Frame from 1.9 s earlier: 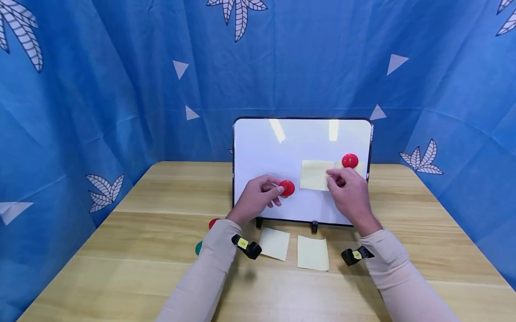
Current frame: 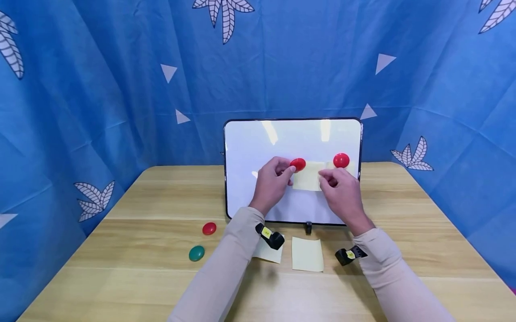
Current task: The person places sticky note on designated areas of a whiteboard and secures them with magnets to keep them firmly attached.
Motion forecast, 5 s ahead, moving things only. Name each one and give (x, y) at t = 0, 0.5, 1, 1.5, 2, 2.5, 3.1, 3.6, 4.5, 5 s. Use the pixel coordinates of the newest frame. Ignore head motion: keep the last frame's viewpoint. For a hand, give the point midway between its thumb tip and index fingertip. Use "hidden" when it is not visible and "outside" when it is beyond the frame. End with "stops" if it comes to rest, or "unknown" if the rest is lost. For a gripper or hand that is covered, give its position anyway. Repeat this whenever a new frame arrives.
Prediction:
red round magnet: (298, 165) (307, 163) stops
left hand: (292, 167) (302, 164) (304, 162) (304, 161) (303, 160) (302, 160) (302, 160) (304, 158) (298, 162) (288, 183)

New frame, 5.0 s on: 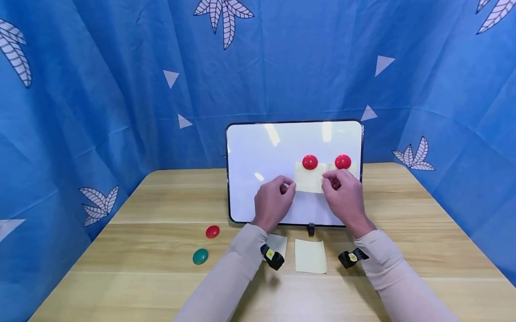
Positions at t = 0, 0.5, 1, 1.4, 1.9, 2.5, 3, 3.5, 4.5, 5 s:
left hand: (290, 185) (275, 200) (267, 208) (259, 215) (251, 225) (242, 236) (228, 241) (215, 245) (198, 248) (197, 252)
right hand: (320, 178) (318, 189) (318, 205) (316, 217) (317, 228) (316, 242) (315, 247) (315, 249) stops

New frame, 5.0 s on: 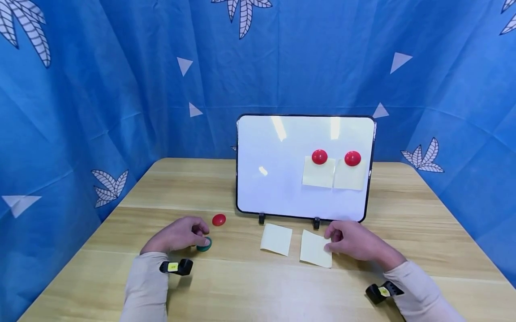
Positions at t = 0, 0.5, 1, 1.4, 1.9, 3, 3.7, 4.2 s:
green round magnet: (204, 244) (205, 243) (206, 241) (207, 241) (207, 240) (213, 229) (217, 226) (220, 224)
left hand: (205, 240) (204, 242) (205, 241) (205, 240) (206, 240) (208, 230) (213, 223) (215, 223)
right hand: (323, 245) (321, 244) (322, 247) (325, 244) (325, 242) (323, 236) stops

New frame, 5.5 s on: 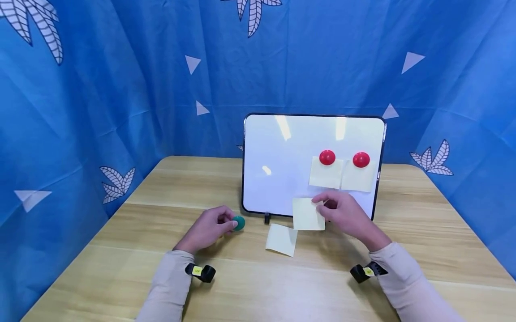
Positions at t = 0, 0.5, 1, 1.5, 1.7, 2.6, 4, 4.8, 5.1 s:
green round magnet: (238, 223) (238, 222) (239, 223) (241, 225) (241, 225) (243, 226) (256, 206) (273, 192) (277, 184)
pale yellow sticky note: (309, 215) (300, 198) (297, 186) (295, 179) (294, 177) (292, 172) stops
left hand: (232, 224) (233, 223) (235, 224) (236, 226) (236, 226) (238, 227) (250, 206) (266, 194) (271, 185)
right hand: (313, 207) (306, 191) (303, 180) (300, 174) stops

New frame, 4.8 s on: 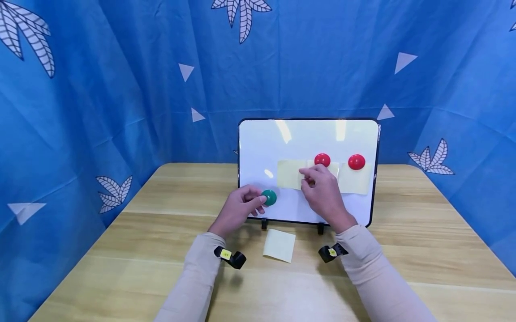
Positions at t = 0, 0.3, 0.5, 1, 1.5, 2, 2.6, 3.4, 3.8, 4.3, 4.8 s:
green round magnet: (268, 197) (273, 189) (276, 185) (284, 175) (286, 168) (290, 165) (293, 161) stops
left hand: (262, 198) (266, 189) (270, 186) (277, 176) (279, 169) (285, 164) (287, 160) stops

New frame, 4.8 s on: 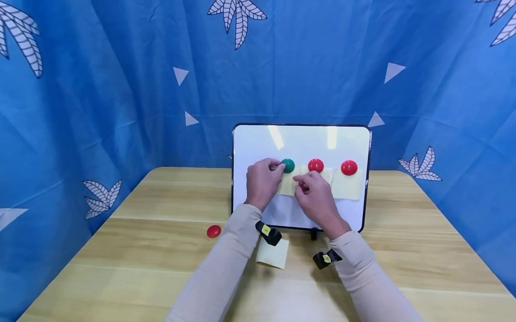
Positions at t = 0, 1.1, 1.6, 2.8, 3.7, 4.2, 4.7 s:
left hand: (281, 164) (273, 188) (258, 204) (232, 212) (216, 218) (216, 225) (215, 229)
right hand: (292, 184) (291, 190) (281, 210) (278, 242) (280, 247) (278, 250) (276, 249)

